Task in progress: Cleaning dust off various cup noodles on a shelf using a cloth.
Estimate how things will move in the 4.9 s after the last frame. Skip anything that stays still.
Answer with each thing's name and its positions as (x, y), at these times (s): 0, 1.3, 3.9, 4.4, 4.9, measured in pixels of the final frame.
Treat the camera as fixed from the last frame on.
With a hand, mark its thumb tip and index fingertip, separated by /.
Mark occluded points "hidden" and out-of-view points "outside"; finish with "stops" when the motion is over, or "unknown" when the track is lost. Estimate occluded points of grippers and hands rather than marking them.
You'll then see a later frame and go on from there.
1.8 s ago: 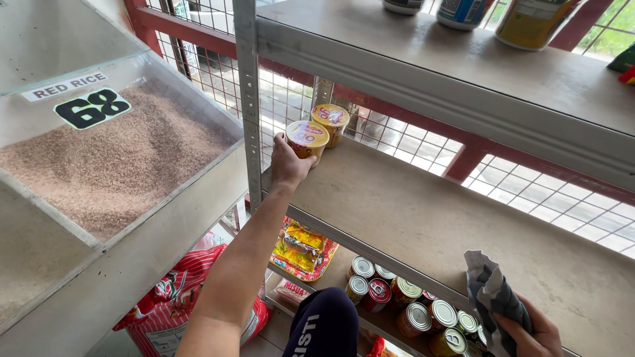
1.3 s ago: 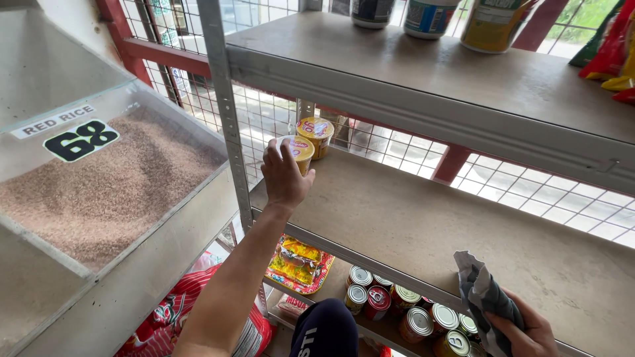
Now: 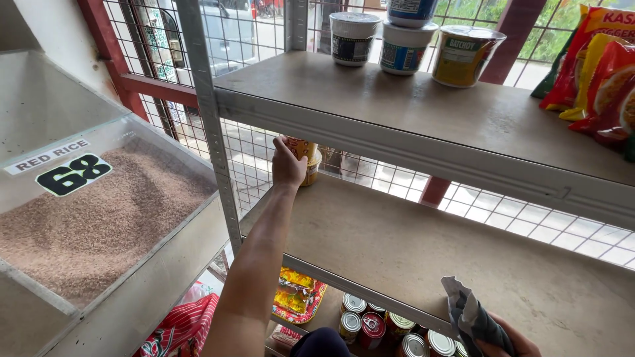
small yellow noodle cup: (301, 149) (345, 156) stops
gray cloth: (472, 317) (494, 333) (467, 321) (482, 307) (466, 323)
large yellow Batchoy noodle cup: (464, 57) (464, 57) (484, 58) (392, 260) (394, 273)
left hand: (303, 157)/(286, 141) outside (527, 67)/outside (407, 268)/(380, 228) (396, 254)/(397, 239)
right hand: (482, 347)/(480, 312) (476, 346)/(470, 313) (481, 351)/(475, 320) (482, 332)/(488, 289) (463, 341)/(464, 298)

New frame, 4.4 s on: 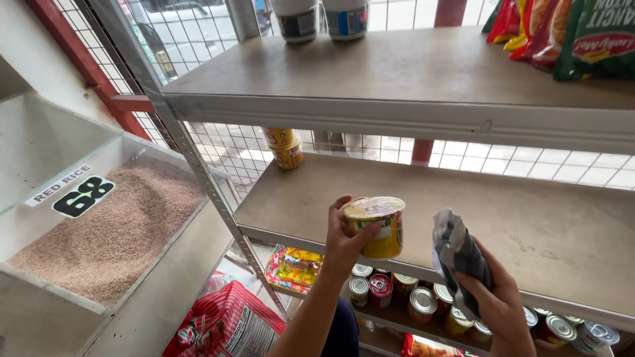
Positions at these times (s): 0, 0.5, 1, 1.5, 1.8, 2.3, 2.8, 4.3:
gray cloth: (458, 258) (434, 274) (444, 262) (417, 263) (439, 254) (410, 292) (447, 257) (411, 279)
large yellow Batchoy noodle cup: (376, 227) (384, 239) (384, 243) (382, 242) (389, 243) (382, 238) stops
left hand: (376, 231)/(352, 199) (371, 221)/(375, 207) (372, 221)/(376, 207) (374, 219)/(376, 207) (378, 221)/(378, 208) (372, 218)/(371, 207) stops
right hand: (459, 281)/(464, 240) (434, 290)/(430, 251) (440, 282)/(443, 242) (417, 288)/(413, 247) (423, 279)/(422, 239) (420, 303)/(407, 267) (440, 283)/(436, 242) (426, 297)/(411, 263)

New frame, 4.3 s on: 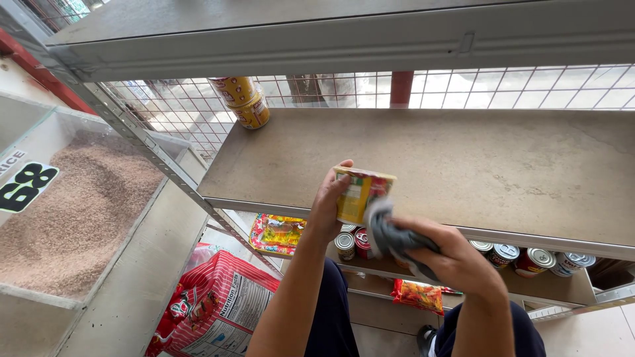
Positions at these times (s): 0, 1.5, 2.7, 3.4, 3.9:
gray cloth: (395, 236) (424, 210) (388, 246) (397, 211) (406, 235)
right hand: (411, 252)/(394, 219) (418, 238)/(411, 200) (408, 264)/(384, 223) (404, 241)/(397, 198) (415, 243)/(402, 212)

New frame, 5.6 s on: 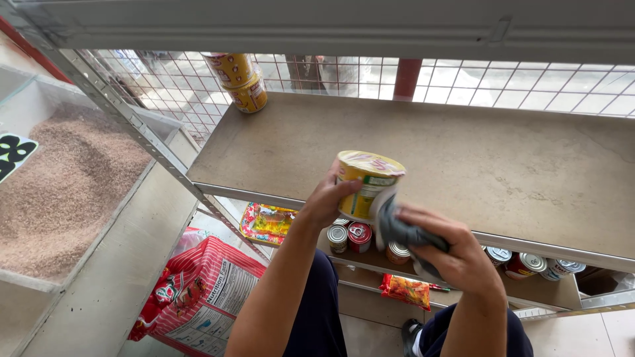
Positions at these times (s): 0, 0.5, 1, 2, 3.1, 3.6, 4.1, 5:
gray cloth: (402, 228) (426, 218) (392, 243) (419, 223) (416, 228) (412, 205) (392, 225) (404, 208)
left hand: (361, 187)/(359, 161) (360, 186)/(367, 166) (355, 177)/(361, 161) (358, 181)/(369, 163) (364, 173)/(366, 165) (368, 174)/(364, 163) (359, 174)/(353, 159) (362, 176)/(366, 166)
right hand: (417, 254)/(399, 216) (430, 236)/(423, 199) (410, 259)/(390, 224) (432, 245)/(423, 210) (420, 241)/(410, 204) (411, 228)/(417, 180) (403, 248)/(390, 212) (400, 235)/(402, 190)

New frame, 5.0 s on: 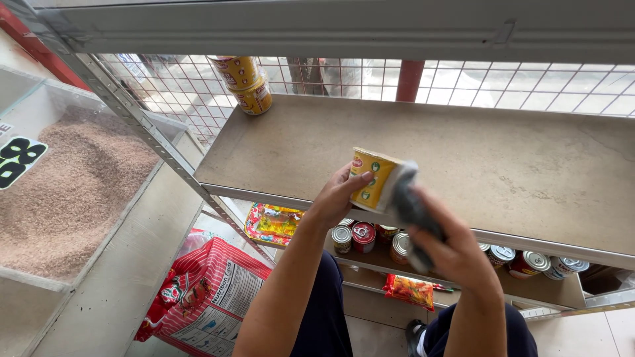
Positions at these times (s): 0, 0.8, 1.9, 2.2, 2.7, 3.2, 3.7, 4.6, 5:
gray cloth: (410, 206) (433, 206) (441, 202) (403, 240) (418, 228) (433, 205) (414, 209) (398, 244) (404, 243)
left hand: (368, 175)/(371, 165) (370, 183)/(374, 170) (369, 176)/(376, 176) (366, 178)/(371, 178) (360, 175)/(367, 161) (363, 178)/(371, 159) (366, 183)/(375, 169) (364, 186)/(373, 174) (364, 177)/(376, 175)
right hand: (406, 233)/(408, 189) (431, 229)/(436, 186) (438, 230)/(436, 191) (421, 256)/(397, 224) (430, 243)/(420, 208) (431, 228)/(435, 180) (419, 240)/(412, 195) (417, 256)/(399, 220) (422, 254)/(405, 221)

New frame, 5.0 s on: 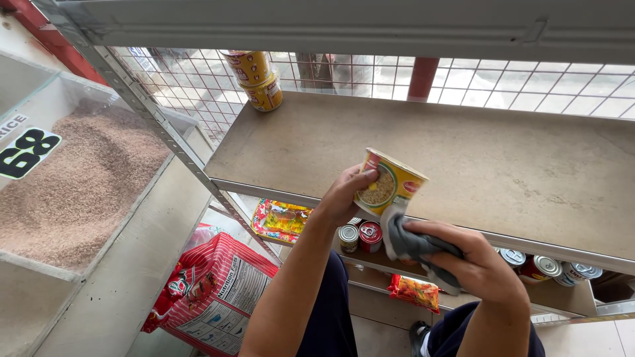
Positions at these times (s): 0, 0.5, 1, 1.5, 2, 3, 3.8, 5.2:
gray cloth: (413, 243) (452, 208) (439, 207) (409, 220) (409, 231) (436, 199) (422, 204) (444, 202)
left hand: (373, 176)/(385, 175) (369, 174)/(383, 174) (368, 173)/(380, 167) (373, 173)/(378, 162) (376, 173)/(382, 162) (377, 175)/(383, 169) (373, 178)/(377, 164) (377, 180)/(379, 145)
right hand: (431, 255)/(414, 221) (453, 232)/(455, 192) (431, 231)/(435, 190) (418, 241)/(410, 207) (418, 245)/(409, 209) (428, 235)/(429, 196) (422, 235)/(420, 199) (436, 226)/(440, 186)

